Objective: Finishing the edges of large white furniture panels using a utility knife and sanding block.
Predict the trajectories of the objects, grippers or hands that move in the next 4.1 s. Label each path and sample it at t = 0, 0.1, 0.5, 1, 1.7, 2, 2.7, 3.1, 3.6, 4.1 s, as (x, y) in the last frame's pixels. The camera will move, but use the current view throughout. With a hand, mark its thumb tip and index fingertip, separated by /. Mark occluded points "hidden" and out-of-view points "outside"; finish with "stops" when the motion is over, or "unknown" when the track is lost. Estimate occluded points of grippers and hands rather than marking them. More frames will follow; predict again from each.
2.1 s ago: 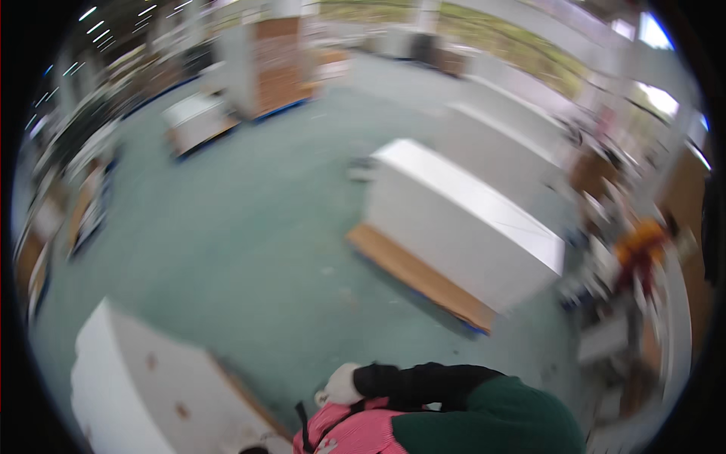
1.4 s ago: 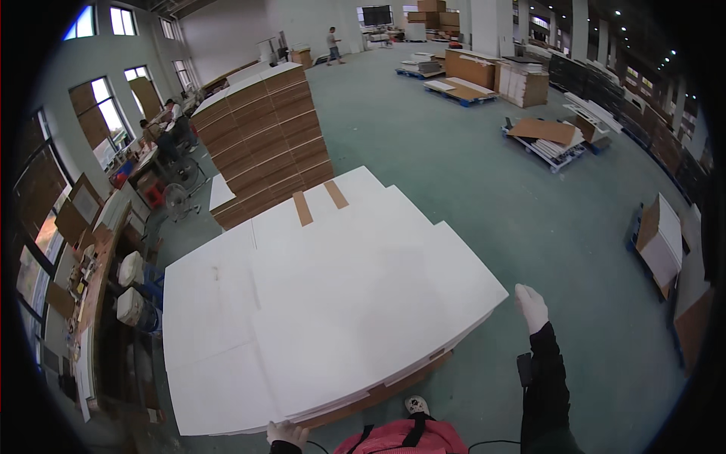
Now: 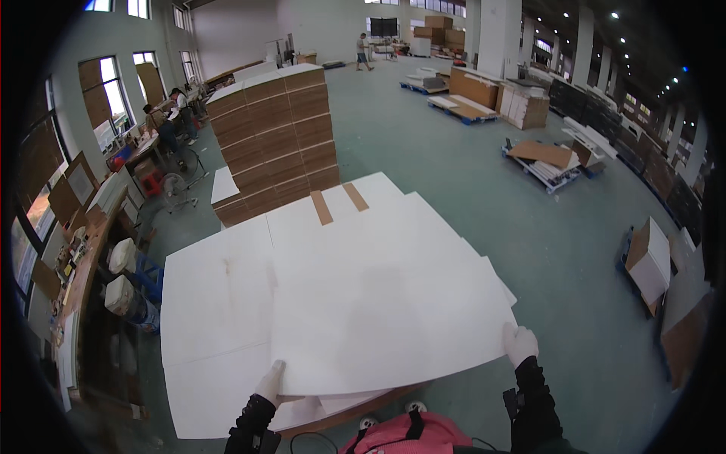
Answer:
large white furniture panel: (391, 329) (393, 334) (390, 347) (393, 333) (370, 382) outside outside outside (109, 407) (100, 349)
left hand: (283, 361)/(292, 366) (276, 355)/(285, 359) (267, 369)/(276, 370) (270, 316)/(283, 326) (225, 386)/(238, 383) outside unknown
right hand: (510, 327)/(517, 337) (508, 340)/(516, 350) (509, 353)/(514, 366) (494, 302)/(479, 315) (495, 308)/(473, 316) (436, 369)/(415, 368) (221, 423)/(223, 419) (152, 392)/(162, 392) (132, 392)/(142, 389) (124, 366)/(136, 360)

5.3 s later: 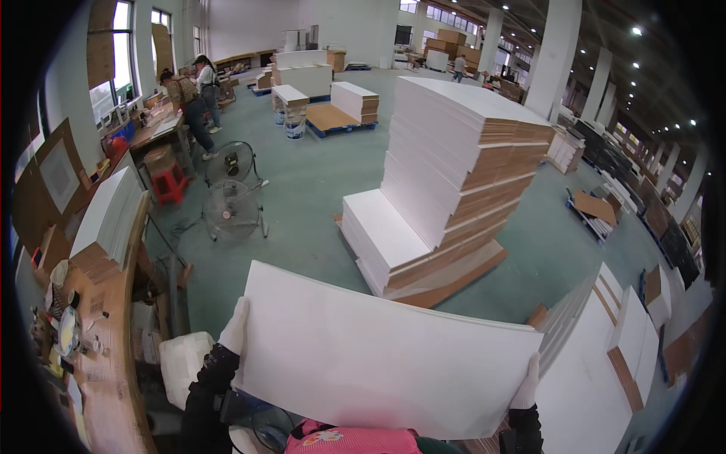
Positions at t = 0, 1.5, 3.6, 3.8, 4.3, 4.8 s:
large white furniture panel: (380, 358) (135, 214) (99, 230) (92, 228) (90, 217) (90, 217)
scraper blade with black taped handle: hidden (82, 279) (82, 279) (82, 279) (75, 284) (80, 212)
left hand: (242, 301)/(255, 301) (88, 215)/(97, 232) (96, 319)/(106, 323) (102, 324)/(107, 332) (87, 294)/(89, 299) (86, 223)/(86, 221)
right hand: (538, 355)/(518, 345) (179, 143)/(176, 155) (103, 179)/(103, 183) (98, 188)/(97, 191) (94, 205)/(90, 205) (89, 213)/(87, 216)

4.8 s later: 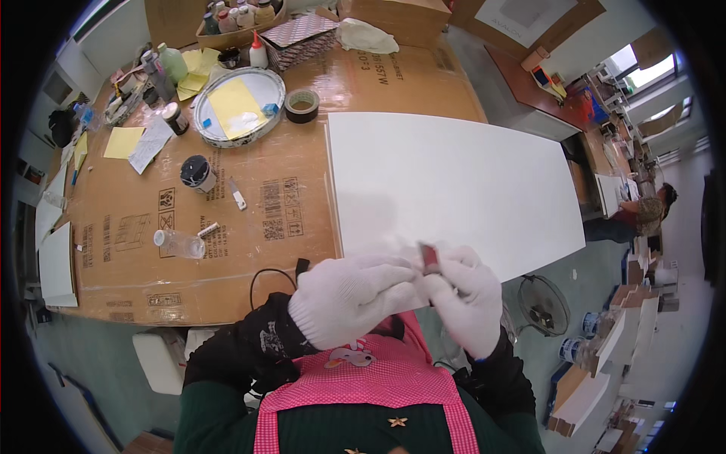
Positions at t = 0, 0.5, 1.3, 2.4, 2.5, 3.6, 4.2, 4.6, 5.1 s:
large white furniture panel: (459, 193) (445, 206) (442, 205) (431, 214) (431, 214) (456, 198) (462, 193) (455, 194) (450, 189)
scraper blade with black taped handle: (430, 261) (494, 236) (438, 226) (428, 261) (416, 269) (497, 184) (407, 146) (398, 136) (435, 139)
left hand: (395, 288)/(403, 278) (362, 274)/(330, 217) (369, 291)/(331, 213) (258, 194)/(289, 159) (261, 192)/(293, 157) (419, 270)/(416, 208) (422, 277)/(422, 217) stops
right hand: (438, 277)/(432, 254) (496, 223)/(497, 233) (435, 215)/(438, 222) (426, 269)/(419, 264) (415, 279)/(408, 272) (499, 179)/(501, 187) (397, 135)/(400, 136) (398, 125)/(410, 130) (425, 131)/(435, 139)

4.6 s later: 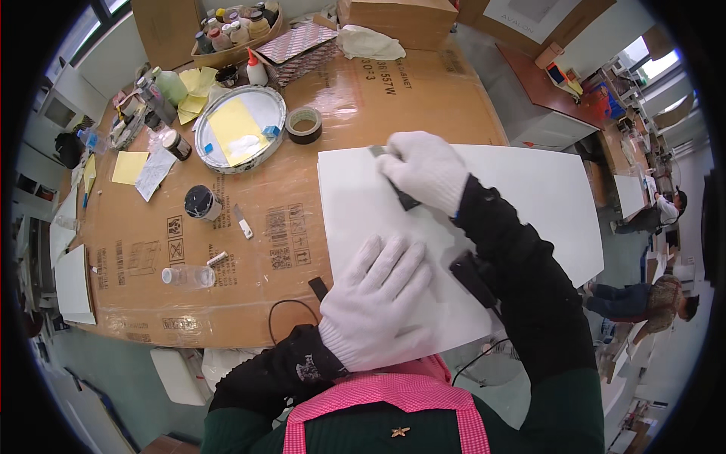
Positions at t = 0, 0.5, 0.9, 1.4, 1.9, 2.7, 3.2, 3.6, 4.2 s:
large white furniture panel: (459, 244) (454, 238) (453, 232) (454, 230) (489, 233) (509, 227) (505, 223) stops
scraper blade with black taped handle: (394, 178) (440, 178) (444, 180) (347, 191) (508, 153) (592, 181) (583, 178) (589, 175) (575, 177)
left hand: (422, 330)/(423, 268) (423, 329)/(423, 268) (425, 332)/(422, 270) (422, 335)/(418, 281) (419, 331)/(416, 274) (421, 329)/(402, 270) stops
right hand: (397, 157)/(412, 160) (428, 162)/(440, 169) (430, 166)/(444, 172) (336, 166)/(346, 166) (506, 137)/(512, 145) (585, 165)/(586, 171) (587, 169)/(586, 172) (587, 167)/(588, 172) (576, 163)/(576, 173)

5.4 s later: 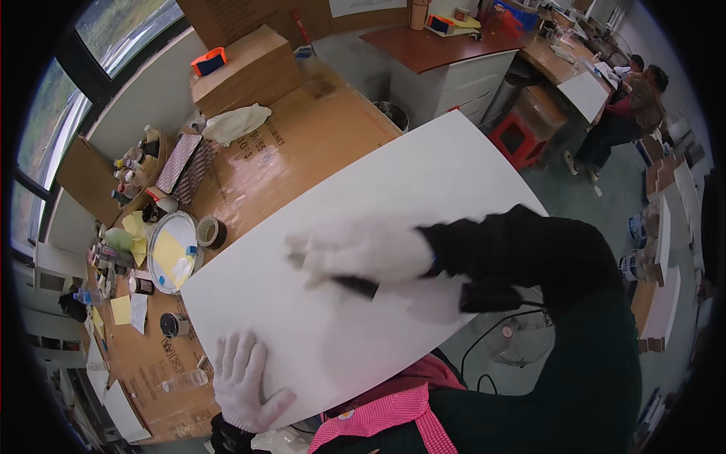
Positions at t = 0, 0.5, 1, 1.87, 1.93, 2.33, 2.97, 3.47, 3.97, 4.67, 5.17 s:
large white furniture panel: (369, 261) (363, 263) (395, 259) (370, 282) (360, 284) (320, 325) (342, 294) (215, 282) (256, 348) (327, 359) (345, 325)
scraper blade with black taped handle: (335, 276) (517, 166) (569, 178) (548, 216) (548, 215) (562, 288) (550, 280) hidden hidden hidden (531, 209)
left hand: (294, 392)/(259, 348) (291, 393)/(258, 348) (286, 389)/(261, 342) (242, 374)/(204, 350) (240, 373)/(212, 352) (213, 373)/(219, 365) (164, 297)/(187, 311) (95, 300)/(85, 294) (111, 383)/(132, 380) (172, 408)/(168, 372) (208, 400)/(210, 380)
right hand: (338, 254)/(322, 249) (511, 160)/(504, 163) (570, 168)/(566, 169) (549, 214)/(551, 219) (546, 213)/(551, 216) (559, 260)/(563, 275) (547, 272)/(553, 277) (593, 134)/(587, 93) (545, 124)/(555, 109) (563, 249)/(560, 248) (532, 198)/(533, 200)

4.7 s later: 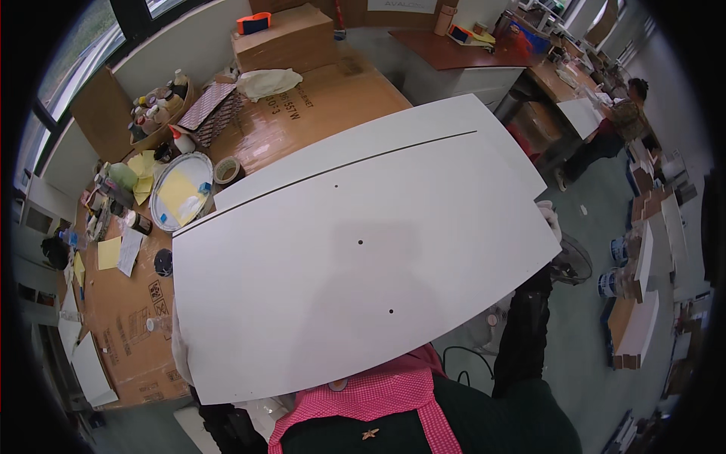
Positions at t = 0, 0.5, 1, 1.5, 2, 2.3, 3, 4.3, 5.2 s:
large white furniture panel: (363, 261) (359, 265) (333, 277) (295, 283) (305, 279) (331, 275) (330, 264) (310, 274) (299, 267)
scraper blade with black taped handle: hidden (531, 160) (443, 143) (315, 182) (178, 242) (298, 185) hidden hidden (339, 290)
small utility blade with white handle: hidden hidden (169, 285) (169, 285) (169, 285) (169, 285) (169, 285) (169, 285) (193, 261)
left hand: (162, 328)/(166, 289) (200, 337)/(204, 318) (217, 333)/(214, 312) (223, 333)/(227, 306) (225, 334)/(228, 310) (214, 336)/(216, 313) (219, 337)/(218, 318) (187, 307)/(254, 295) (203, 262)/(203, 263)
right hand: (555, 209)/(553, 206) (532, 149)/(532, 154) (442, 134)/(447, 136) (239, 206)/(245, 204) (183, 245)/(187, 244) (298, 185)/(295, 179) (480, 125)/(475, 119) (272, 382)/(247, 373) (345, 272)/(332, 244)

